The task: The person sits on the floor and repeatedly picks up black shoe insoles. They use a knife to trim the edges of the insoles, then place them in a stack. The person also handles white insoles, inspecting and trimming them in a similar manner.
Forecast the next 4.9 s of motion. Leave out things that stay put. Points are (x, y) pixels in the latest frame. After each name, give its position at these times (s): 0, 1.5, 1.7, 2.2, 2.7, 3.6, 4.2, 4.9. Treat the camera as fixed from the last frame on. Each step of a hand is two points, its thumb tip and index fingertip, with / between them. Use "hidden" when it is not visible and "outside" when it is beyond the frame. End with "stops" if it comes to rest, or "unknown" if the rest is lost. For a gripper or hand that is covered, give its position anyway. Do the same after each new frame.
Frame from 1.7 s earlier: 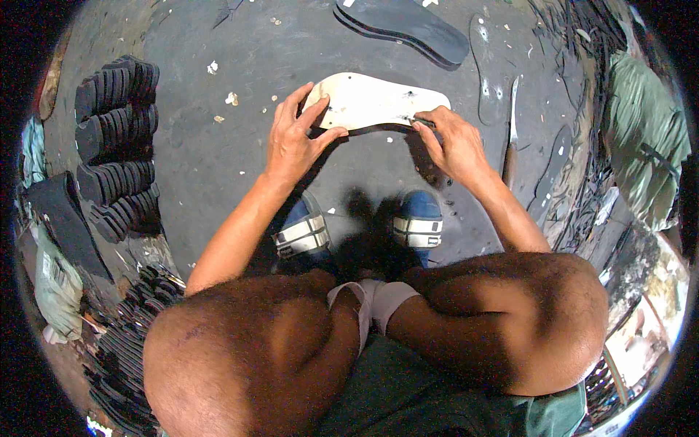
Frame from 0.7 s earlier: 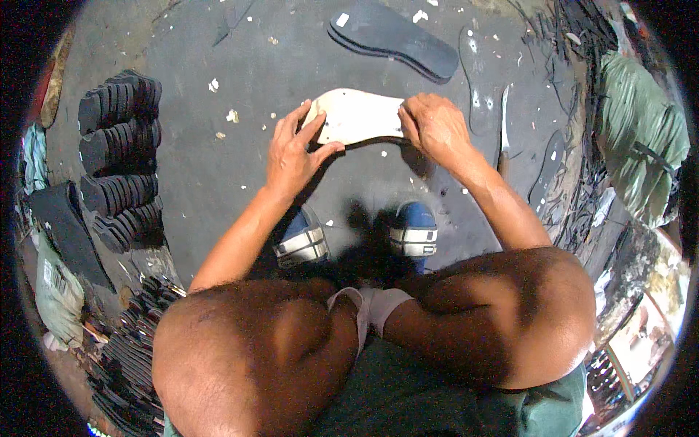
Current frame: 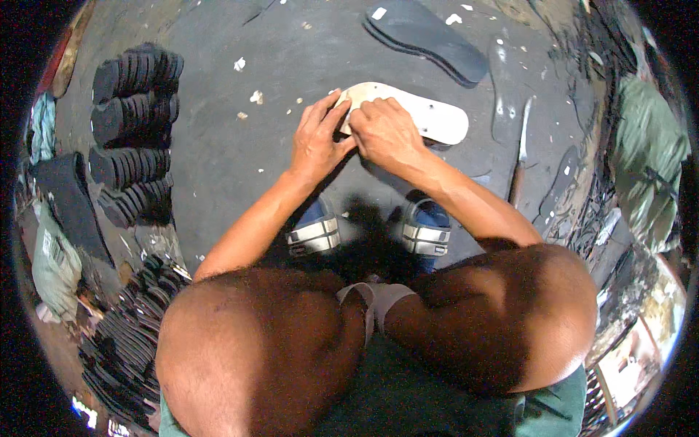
white sole-shaped template: (406, 113) (386, 112) (388, 113) (395, 113) (394, 116) (400, 104) (381, 110) (395, 61)
small marking pen: hidden (423, 97) (435, 102) (431, 137) (410, 131) (370, 123) hidden hidden
left hand: (356, 136)/(348, 101) (347, 140)/(339, 110) (349, 140)/(340, 111) (356, 141)/(349, 104) (355, 142)/(347, 108) (356, 140)/(347, 104) (355, 146)/(346, 110) (346, 145)/(331, 99)
right hand: (358, 130)/(360, 123) (416, 139)/(416, 101) (428, 143)/(429, 104) (426, 145)/(429, 133) (419, 147)/(425, 144) (377, 130)/(381, 122) (401, 109)/(398, 85) (429, 98)/(435, 57)

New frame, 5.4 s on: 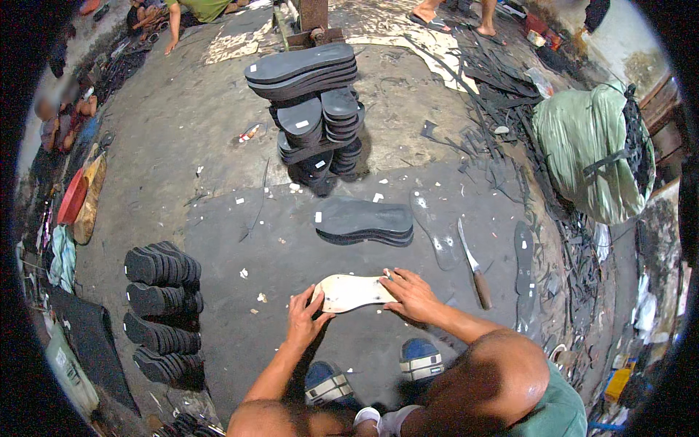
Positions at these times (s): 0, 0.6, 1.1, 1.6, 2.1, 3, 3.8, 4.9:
white sole-shaped template: (358, 293) (361, 290) (364, 286) (363, 288) (361, 288) (375, 284) (350, 289) (370, 236)
stack of black insoles: (365, 229) (365, 229) (365, 229) (365, 229) (365, 229) (365, 229) (365, 229) (339, 246)
left hand: (329, 316)/(322, 294) (339, 313)/(327, 289) (339, 313)/(330, 290) (339, 313)/(331, 290) (340, 312)/(330, 289) (337, 310)/(326, 283) (340, 314)/(324, 286) (349, 247)/(346, 250)
right hand: (386, 305)/(381, 277) (394, 298)/(394, 272) (394, 299)/(397, 293) (387, 305)/(392, 301) (387, 285)/(391, 283) (338, 305)/(338, 300) (368, 304)/(350, 290) (375, 239)/(370, 233)

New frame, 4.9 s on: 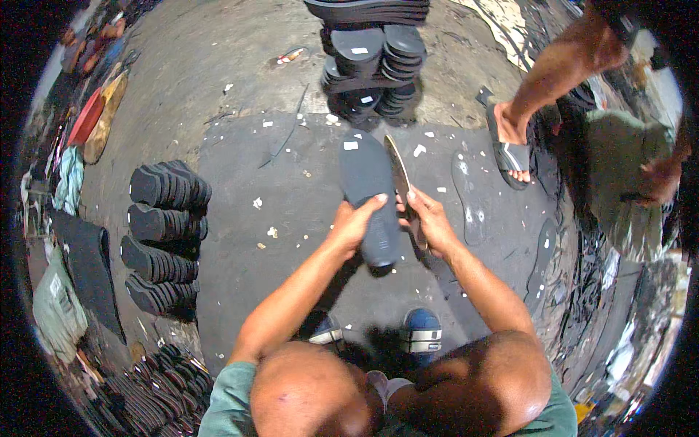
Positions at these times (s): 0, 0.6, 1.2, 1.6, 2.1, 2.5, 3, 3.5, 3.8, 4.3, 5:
white sole-shaped template: (404, 188) (413, 217) (403, 222) (416, 211) (475, 155) (356, 269) (375, 248) (373, 252) (372, 255) (377, 248) (380, 248)
stack of black insoles: (369, 191) (261, 159) (203, 130) (219, 126) stops
stack of black insoles: (367, 10) (367, 10) (367, 10) (367, 10) (351, 107) (372, 245) (378, 227) (404, 250) (361, 230) (373, 269) (380, 267)
left hand: (382, 195)/(375, 197) (258, 147)/(261, 149) (194, 113)/(198, 118) outside/(268, 16) (306, 95)/(304, 83) (328, 245)/(336, 233) (347, 253)/(354, 201) (390, 276)/(442, 249) (319, 250)/(338, 198) (335, 239)/(316, 214) (338, 270)/(342, 239)
right hand: (410, 193)/(404, 185) (419, 241)/(421, 229) (420, 247)/(437, 219) (433, 242)/(438, 225) (487, 216)/(491, 193) (376, 285)/(373, 233) (404, 260)/(412, 206) (384, 265)/(391, 221) (403, 262)/(418, 214) (425, 247)/(435, 226) (439, 238)/(435, 225)

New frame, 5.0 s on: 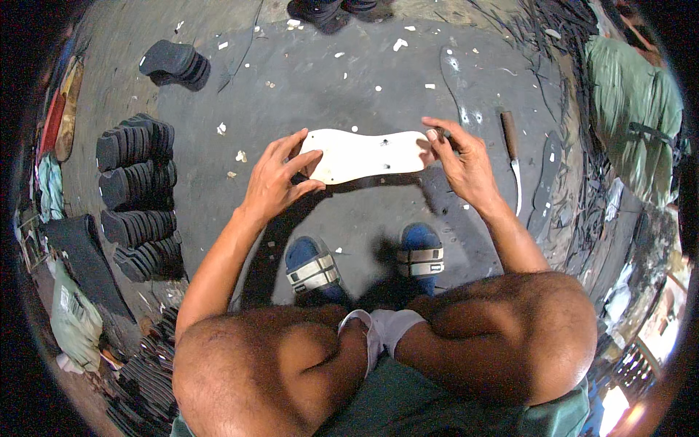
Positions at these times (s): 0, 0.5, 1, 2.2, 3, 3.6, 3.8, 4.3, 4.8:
white sole-shaped template: (363, 155) (358, 159) (361, 156) (358, 155) (396, 152) (349, 154) (349, 153) (358, 155) (348, 152)
small marking pen: (441, 133) (416, 137) (418, 166) (401, 147) (325, 154) (363, 133) (375, 127) (393, 135) (373, 134)
left hand: (319, 188)/(318, 152) (319, 188)/(318, 151) (329, 190)/(320, 150) (331, 187)/(321, 150) (335, 187)/(309, 131) (335, 184)/(309, 128) (334, 185)/(307, 130) (327, 185)/(301, 130) (320, 182)/(311, 143)
right hand: (431, 139)/(425, 125) (408, 181)/(405, 139) (412, 180)/(401, 159) (399, 157)/(402, 148) (326, 162)/(325, 151) (380, 159)/(370, 119) (385, 171)/(370, 132) (400, 176)/(386, 140) (379, 173)/(368, 138)

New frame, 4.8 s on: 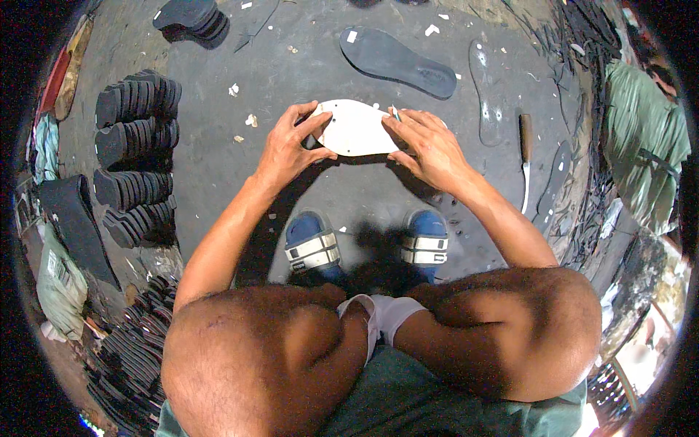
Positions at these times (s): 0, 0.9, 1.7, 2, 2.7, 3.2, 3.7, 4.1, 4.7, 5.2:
white sole-shaped template: (366, 129) (379, 132) (374, 133) (410, 131) (362, 126) (375, 132) stops
small marking pen: (394, 114) hidden (416, 126) (344, 129) (391, 109) (406, 118) (427, 116) (415, 149) (416, 137) (417, 126)
right hand: (395, 154)/(389, 116) (406, 162)/(409, 150) (409, 132)/(410, 122) (343, 135)/(342, 125) (396, 153)/(387, 115) (406, 156)/(399, 119) (420, 156)/(418, 118) (417, 159)/(411, 143) (410, 161)/(414, 157) (412, 134)/(420, 130)

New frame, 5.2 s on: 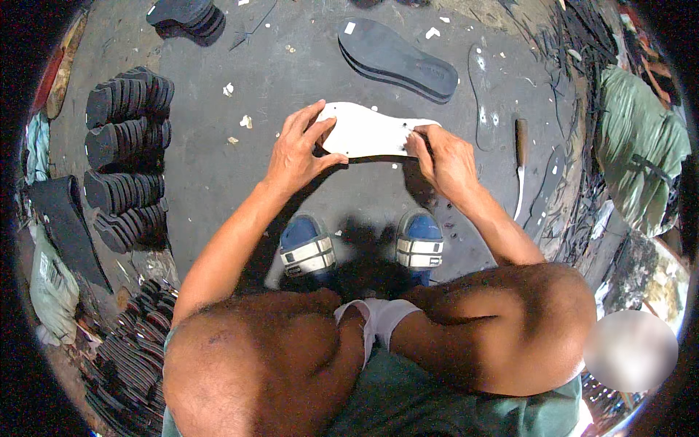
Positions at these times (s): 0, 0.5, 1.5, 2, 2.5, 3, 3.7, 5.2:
white sole-shaped template: (375, 133) (370, 132) (370, 133) (376, 89) (365, 133) (376, 131) (374, 133) (370, 130)
small marking pen: (416, 132) (413, 126) (406, 113) (405, 116) (404, 118) (426, 139) hidden hidden
left hand: (341, 162)/(333, 119) (345, 161)/(330, 109) (346, 165)/(328, 105) (332, 163)/(321, 107) (324, 159)/(324, 118) (336, 157)/(336, 121) (336, 162)/(335, 124) (343, 159)/(332, 99)
right hand: (412, 140)/(419, 137) (405, 132)/(411, 127) (399, 150)/(396, 116) (410, 124)/(412, 78) (395, 161)/(393, 119) (418, 155)/(418, 128) (401, 157)/(407, 154) (400, 125)/(396, 98)

